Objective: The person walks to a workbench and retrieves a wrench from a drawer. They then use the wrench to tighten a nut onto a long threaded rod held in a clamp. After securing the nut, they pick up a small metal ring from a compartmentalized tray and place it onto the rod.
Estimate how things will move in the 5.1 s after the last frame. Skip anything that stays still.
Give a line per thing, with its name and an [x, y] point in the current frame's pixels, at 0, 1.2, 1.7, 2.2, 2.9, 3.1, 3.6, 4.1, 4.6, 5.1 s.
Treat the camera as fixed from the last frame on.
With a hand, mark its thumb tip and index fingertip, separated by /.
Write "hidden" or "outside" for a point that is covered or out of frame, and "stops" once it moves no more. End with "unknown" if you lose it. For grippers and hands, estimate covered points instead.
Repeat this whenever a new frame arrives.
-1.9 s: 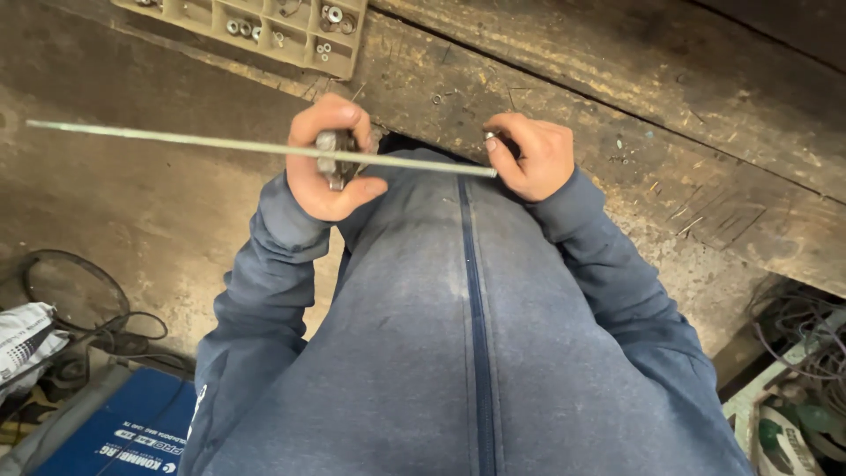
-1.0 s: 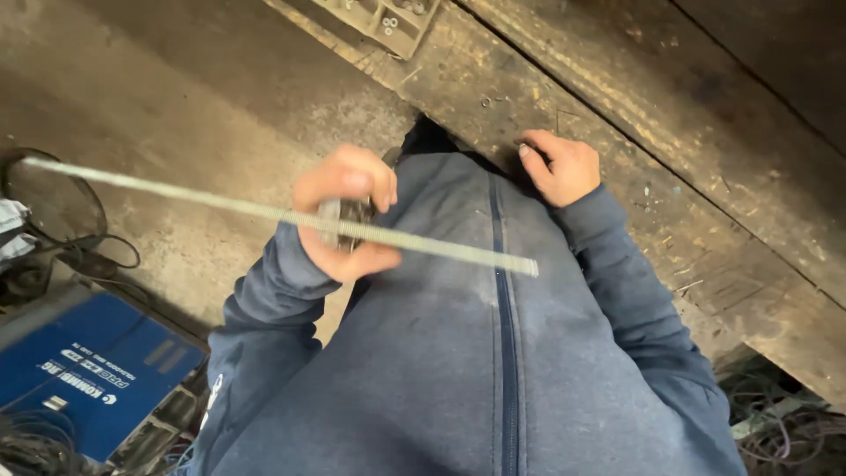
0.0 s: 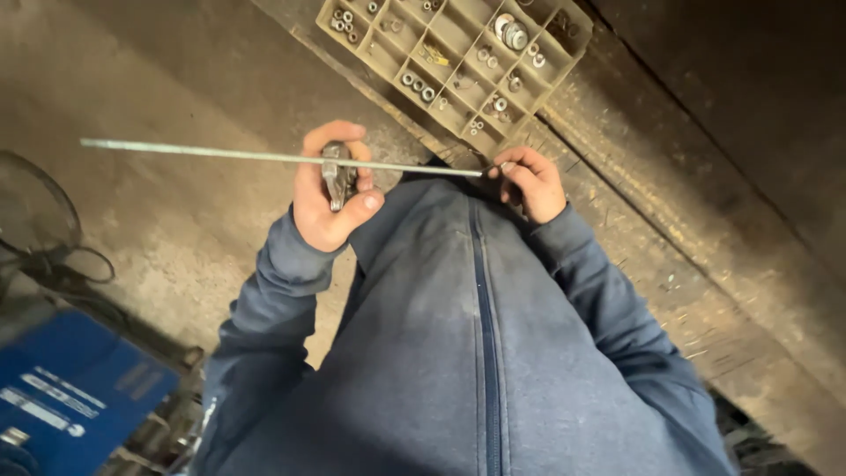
long threaded metal rod: [282, 157] outside outside outside outside outside outside [245, 2] stops
locking pliers: [337, 175] [276, 30] [270, 22] [281, 26] [292, 32] [288, 30] [289, 33] [312, 67] [315, 68] [318, 71]
small combination wrench: hidden [371, 92] [414, 113] [410, 122] stops
left hand: [378, 199]/[351, 131] [311, 56]/outside [308, 53]/outside [318, 58]/outside [325, 65]/[316, 6] [322, 66]/[312, 6] [322, 68]/[314, 4] [341, 102]/[342, 41] [345, 105]/[349, 43] [347, 108]/[353, 47]
right hand: [507, 170]/[497, 164] [474, 127]/[468, 114] [499, 163]/[510, 150] [486, 152]/[493, 131] [453, 131]/[460, 121] [455, 130]/[458, 117] [449, 128]/[458, 123] [437, 137]/[458, 129] [437, 136]/[464, 137] [426, 144]/[459, 135]

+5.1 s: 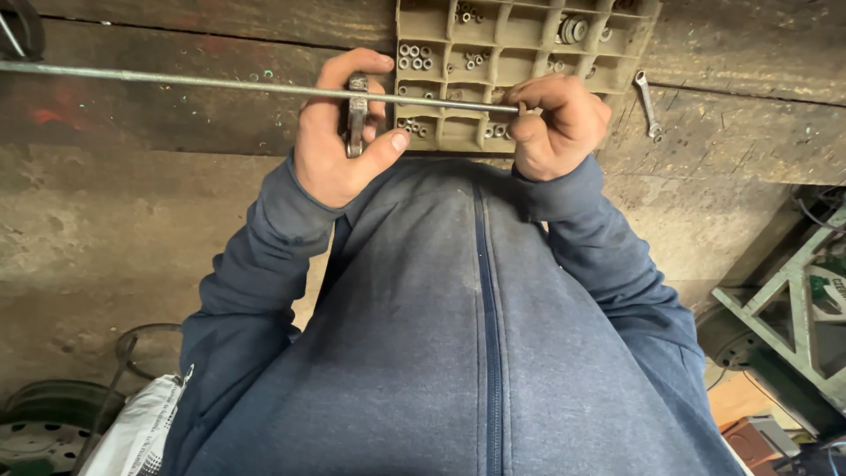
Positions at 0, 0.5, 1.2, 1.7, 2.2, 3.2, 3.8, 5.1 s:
long threaded metal rod: [259, 86] [263, 87] [265, 79] [245, 113] [282, 78] [263, 109] [292, 67] [269, 59]
locking pliers: [357, 116] [365, 118] [360, 123] [367, 130] [357, 121] [370, 129] [364, 111] [339, 106]
small metal nut: [522, 108] [523, 117] [514, 133] hidden hidden hidden hidden [471, 67]
left hand: [402, 136]/[381, 70] [405, 138]/[389, 74] [402, 147]/[387, 85] [397, 139]/[386, 79] [400, 146]/[385, 80] [407, 143]/[394, 87] [402, 137]/[394, 72] [383, 129]/[368, 62]
right hand: [514, 125]/[526, 95] [505, 124]/[522, 97] [494, 143]/[510, 111] [508, 109]/[509, 138] [487, 138]/[515, 116] [521, 119]/[505, 153] [502, 116]/[503, 101] [478, 78]/[481, 65]

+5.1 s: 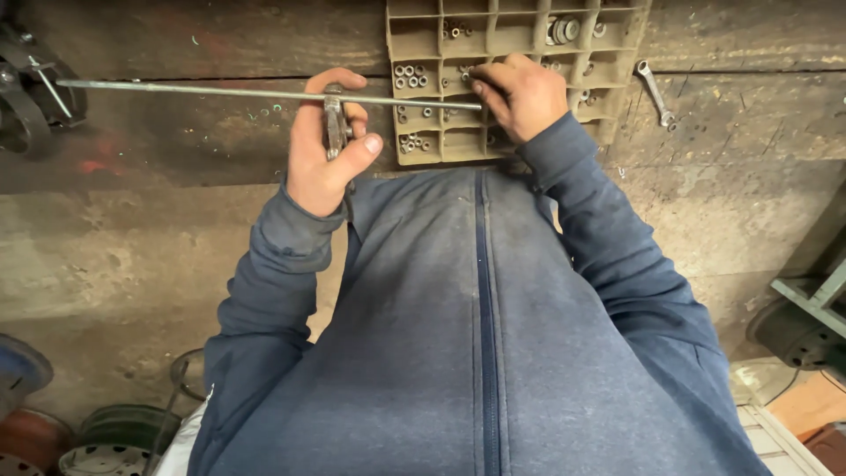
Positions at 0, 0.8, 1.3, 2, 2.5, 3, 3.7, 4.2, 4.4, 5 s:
long threaded metal rod: [270, 94] [266, 91] [261, 92] [264, 103] [270, 101] [269, 109] [248, 130] [261, 99] [253, 165] [290, 192]
locking pliers: [336, 127] [331, 122] [333, 119] [344, 126] [347, 127] [354, 131] [363, 142] [358, 135] [366, 160] [373, 174]
small metal nut: hidden hidden [487, 76] [492, 106] [494, 112] [496, 110] hidden hidden hidden hidden
left hand: [378, 143]/[359, 84] [372, 136]/[351, 77] [375, 138]/[351, 78] [387, 143]/[361, 83] [389, 144]/[367, 83] [392, 148]/[372, 90] [394, 145]/[377, 98] [394, 152]/[382, 92] [394, 154]/[383, 109] [410, 165]/[395, 142]
right hand: [475, 85]/[477, 73] [473, 72]/[472, 68] [483, 89]/[484, 73] [497, 118]/[496, 96] [497, 116]/[495, 94] [505, 100]/[505, 131] [505, 106]/[505, 147] [482, 142]/[506, 141] [503, 135]/[506, 157] [517, 134]/[503, 167]

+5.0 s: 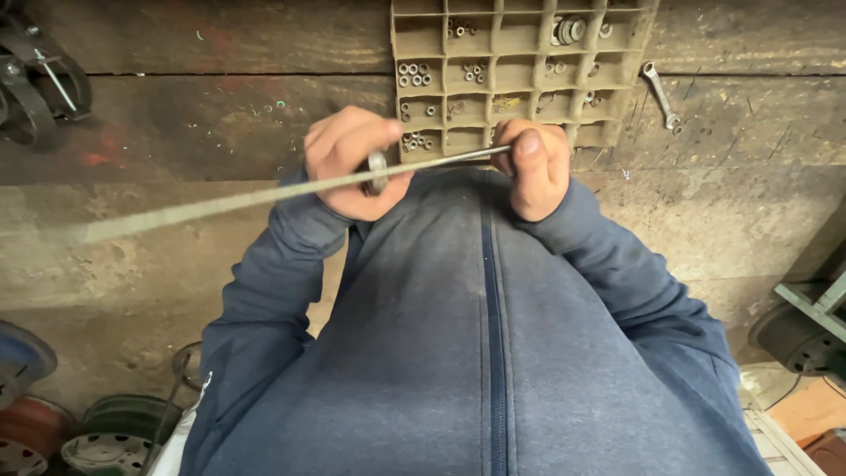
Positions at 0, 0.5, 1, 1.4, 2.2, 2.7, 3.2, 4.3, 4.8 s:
long threaded metal rod: [293, 190] [325, 100] [281, 90] [266, 92] [269, 94] [281, 98] [280, 98] [270, 95] [269, 100]
locking pliers: [377, 173] [380, 141] [338, 126] [327, 123] [337, 121] [349, 125] [355, 130] [352, 129] [367, 139]
small brass-colored nut: hidden hidden hidden hidden [517, 88] [491, 112] [495, 119] [494, 127] [483, 137]
left hand: [413, 165]/[399, 142] [416, 163]/[414, 105] [382, 140]/[364, 82] [365, 133]/[340, 78] [378, 140]/[354, 81] [390, 145]/[370, 88] [394, 148]/[376, 87] [390, 149]/[375, 88] [401, 160]/[395, 102]
right hand: [521, 136]/[505, 168] [509, 143]/[516, 129] [505, 90]/[517, 75] [472, 65]/[477, 51] [514, 93]/[519, 81] [489, 118]/[497, 102] [488, 120]/[497, 109] [482, 127]/[493, 111] [487, 125]/[482, 122]

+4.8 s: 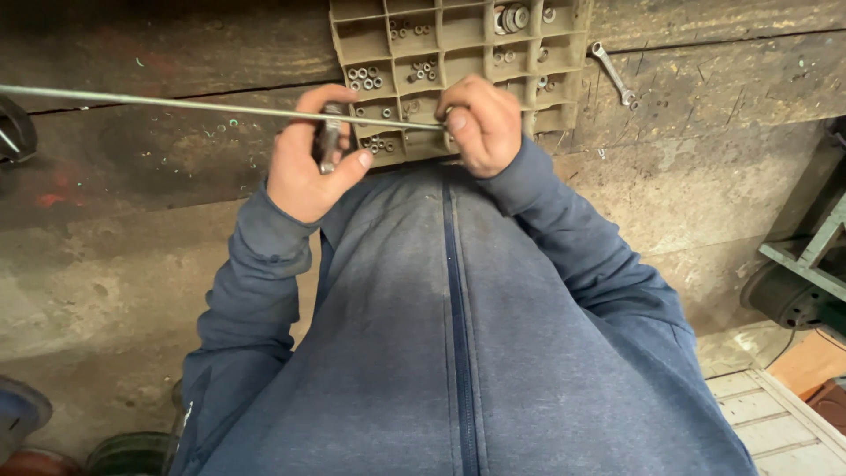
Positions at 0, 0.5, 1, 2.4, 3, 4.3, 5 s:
long threaded metal rod: [222, 107] [219, 98] [212, 101] [228, 108] [237, 110] [201, 109] [201, 111]
locking pliers: [329, 139] [288, 118] [294, 123] [298, 133] [316, 133] [282, 125] [284, 126]
left hand: [367, 157]/[353, 98] [333, 133]/[301, 78] [339, 139]/[309, 79] [341, 151]/[319, 93] [357, 150]/[333, 92] [327, 137]/[293, 83] [329, 137]/[297, 83]
right hand: [449, 114]/[444, 112] [613, 15]/[613, 14] [448, 68]/[454, 52] [441, 61]/[435, 40] [442, 60]/[441, 41] [440, 97]/[434, 80] [426, 87]/[424, 84]

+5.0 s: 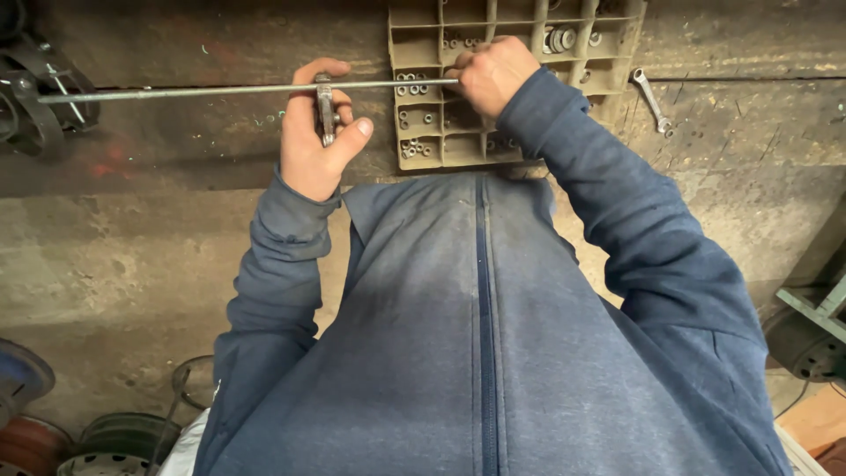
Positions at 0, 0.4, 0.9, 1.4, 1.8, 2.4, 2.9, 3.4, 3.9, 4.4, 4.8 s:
long threaded metal rod: [249, 90] [244, 90] [247, 90] [248, 91] [249, 90] [252, 91] [255, 98] [260, 102] [267, 98] [269, 92] [252, 95]
locking pliers: [325, 111] [321, 110] [324, 112] [324, 113] [328, 112] [332, 115] [340, 118] stops
small silver nut: hidden hidden hidden hidden hidden hidden [500, 73] [478, 91] [480, 88] [483, 98] [483, 104]
left hand: [367, 125]/[341, 70] [364, 124]/[336, 68] [366, 127]/[340, 70] [365, 128]/[339, 73] [367, 129]/[344, 74] [373, 131]/[348, 75] [380, 135]/[353, 76] [382, 136]/[357, 80] [385, 134]/[359, 76] [387, 136]/[367, 78] [380, 138]/[365, 79]
right hand: [464, 82]/[462, 80] [490, 64]/[485, 49] [476, 102]/[475, 85] [483, 92]/[484, 80] [482, 83]/[483, 82] [485, 95]/[488, 86] [514, 77]/[512, 76] [482, 98]/[489, 64] [482, 94]/[484, 76] [466, 100]/[478, 89] [483, 87]/[481, 124]

